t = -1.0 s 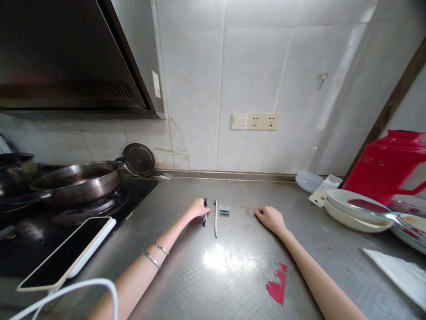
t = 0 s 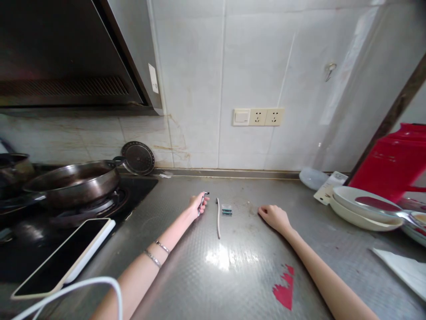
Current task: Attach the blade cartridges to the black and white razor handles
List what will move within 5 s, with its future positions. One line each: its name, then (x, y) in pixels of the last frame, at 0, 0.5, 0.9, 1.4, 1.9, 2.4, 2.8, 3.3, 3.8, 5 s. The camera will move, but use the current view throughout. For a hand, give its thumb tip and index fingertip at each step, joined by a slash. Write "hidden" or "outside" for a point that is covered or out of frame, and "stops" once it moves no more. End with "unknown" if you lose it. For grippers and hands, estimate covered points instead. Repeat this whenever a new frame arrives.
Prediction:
black and white razor handle: (202, 202) (201, 203) (202, 202) (203, 199) (206, 194) (209, 191) (212, 190) (216, 194) stops
white toothbrush: (218, 219) (218, 219) (218, 219) (218, 219) (217, 218) (236, 178) (233, 177) (236, 180) (241, 178) (238, 182)
left hand: (205, 193)/(209, 200) (205, 194)/(207, 200) (206, 193)/(208, 200) (207, 191)/(211, 195) (213, 188)/(209, 187) (216, 192)/(216, 190) (218, 191)/(220, 190) (222, 194)/(223, 193) stops
right hand: (260, 209)/(264, 218) (260, 209)/(264, 218) (260, 209)/(264, 218) (246, 205)/(249, 215) (216, 217)/(219, 218) (241, 179)/(235, 181) (234, 178)/(231, 178) (240, 180)/(236, 181) (241, 180)/(238, 182) (244, 182)/(239, 183)

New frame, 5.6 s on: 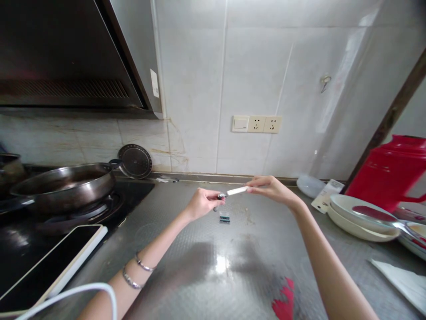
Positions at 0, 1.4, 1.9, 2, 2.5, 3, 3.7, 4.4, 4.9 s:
white toothbrush: (247, 188) (247, 182) (240, 176) (240, 176) (237, 206) (230, 220) (226, 226) (225, 229) (231, 225)
right hand: (247, 190)/(242, 191) (247, 185)/(243, 187) (241, 181)/(235, 174) (242, 181)/(235, 172) (231, 194)/(228, 200) (229, 207)/(224, 211) (224, 212)/(220, 218) (224, 213)/(219, 219) (229, 211)/(223, 215)

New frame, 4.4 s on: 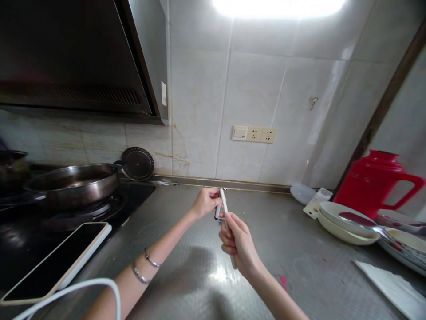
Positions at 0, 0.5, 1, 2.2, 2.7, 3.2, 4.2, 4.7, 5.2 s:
black and white razor handle: (218, 205) (218, 204) (220, 205) (216, 196) (215, 195) (217, 195) stops
white toothbrush: (228, 224) (233, 221) (234, 218) (232, 209) (231, 213) (231, 211) (224, 219) (230, 211) (224, 218)
left hand: (224, 199)/(225, 200) (226, 200)/(226, 200) (227, 201)/(227, 200) (220, 196)/(223, 196) (221, 196)/(222, 193) (222, 196)/(222, 190) stops
right hand: (227, 210)/(223, 216) (232, 208)/(226, 213) (233, 206)/(228, 211) (233, 205)/(231, 195) (232, 204)/(230, 196) (230, 200)/(230, 191) (227, 202)/(227, 193) stops

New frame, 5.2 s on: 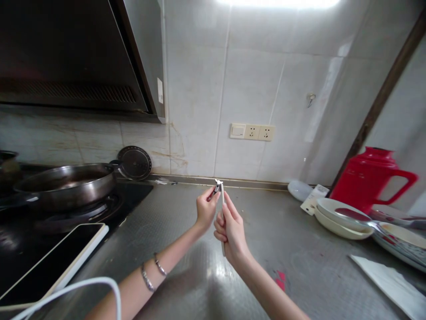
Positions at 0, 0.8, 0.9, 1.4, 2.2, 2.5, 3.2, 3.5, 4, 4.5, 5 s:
black and white razor handle: (214, 190) (211, 191) (211, 190) (213, 194) (216, 196) (217, 197) (220, 204) (219, 204) (218, 200) stops
white toothbrush: (223, 217) (221, 220) (226, 209) (240, 178) (241, 186) (239, 188) (238, 188) (237, 189) (242, 181) (228, 218) (230, 230)
left hand: (220, 193)/(221, 187) (217, 192)/(219, 191) (216, 190)/(219, 192) (214, 189)/(218, 193) (216, 190)/(220, 198) (217, 191)/(221, 199) (223, 195)/(224, 204) (222, 196)/(223, 205) (227, 197)/(223, 202) stops
right hand: (226, 200)/(226, 191) (221, 204)/(219, 195) (226, 196)/(220, 189) (235, 176)/(234, 186) (234, 185)/(237, 195) (233, 187)/(235, 195) (232, 188)/(234, 195) (232, 189)/(235, 196) (238, 179)/(238, 188) (226, 198)/(227, 210) (229, 207)/(231, 223)

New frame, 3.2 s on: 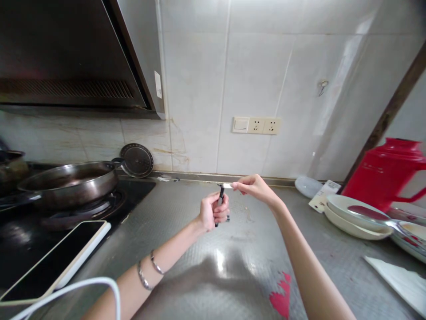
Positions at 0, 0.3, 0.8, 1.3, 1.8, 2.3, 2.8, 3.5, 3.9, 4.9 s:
black and white razor handle: (220, 204) (219, 203) (217, 199) (215, 197) (218, 198) (221, 200) (221, 199) (212, 198) (212, 202) (220, 210)
white toothbrush: (239, 186) (238, 187) (244, 178) (227, 219) (230, 231) (231, 224) (235, 221) (242, 192) (238, 199) (243, 193)
left hand: (223, 193)/(224, 203) (222, 195)/(223, 204) (227, 196)/(223, 201) (223, 192)/(223, 198) (226, 194)/(226, 200) (230, 197)/(228, 204) (230, 195)/(226, 203) (224, 195)/(214, 208) (221, 194)/(210, 209) (232, 200)/(227, 209)
right hand: (233, 186)/(236, 193) (233, 187)/(236, 194) (239, 176)/(240, 186) (224, 197)/(227, 210) (228, 208)/(230, 224) (230, 204)/(230, 218) (234, 202)/(234, 218) (237, 191)/(241, 202) (233, 200)/(244, 209) (238, 193)/(248, 202)

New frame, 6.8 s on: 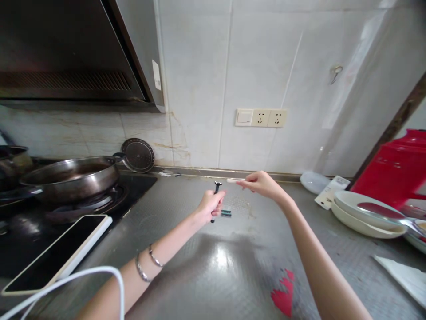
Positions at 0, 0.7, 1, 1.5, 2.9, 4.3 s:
black and white razor handle: (216, 199) (202, 186) (203, 187) (206, 189) (212, 197) (206, 190)
white toothbrush: (244, 182) (237, 202) (216, 225) (214, 233) stops
teal razor blade cartridge: (226, 215) (226, 215) hidden hidden (226, 214) (222, 185)
left hand: (227, 192)/(219, 200) (215, 176)/(207, 187) (216, 177)/(208, 187) (216, 182)/(209, 190) (224, 190)/(216, 202) (219, 183)/(218, 188)
right hand: (239, 183)/(248, 192) (231, 191)/(234, 198) (216, 211)/(218, 213) (216, 218)/(217, 218) (229, 211)/(228, 213) (228, 187)/(224, 185)

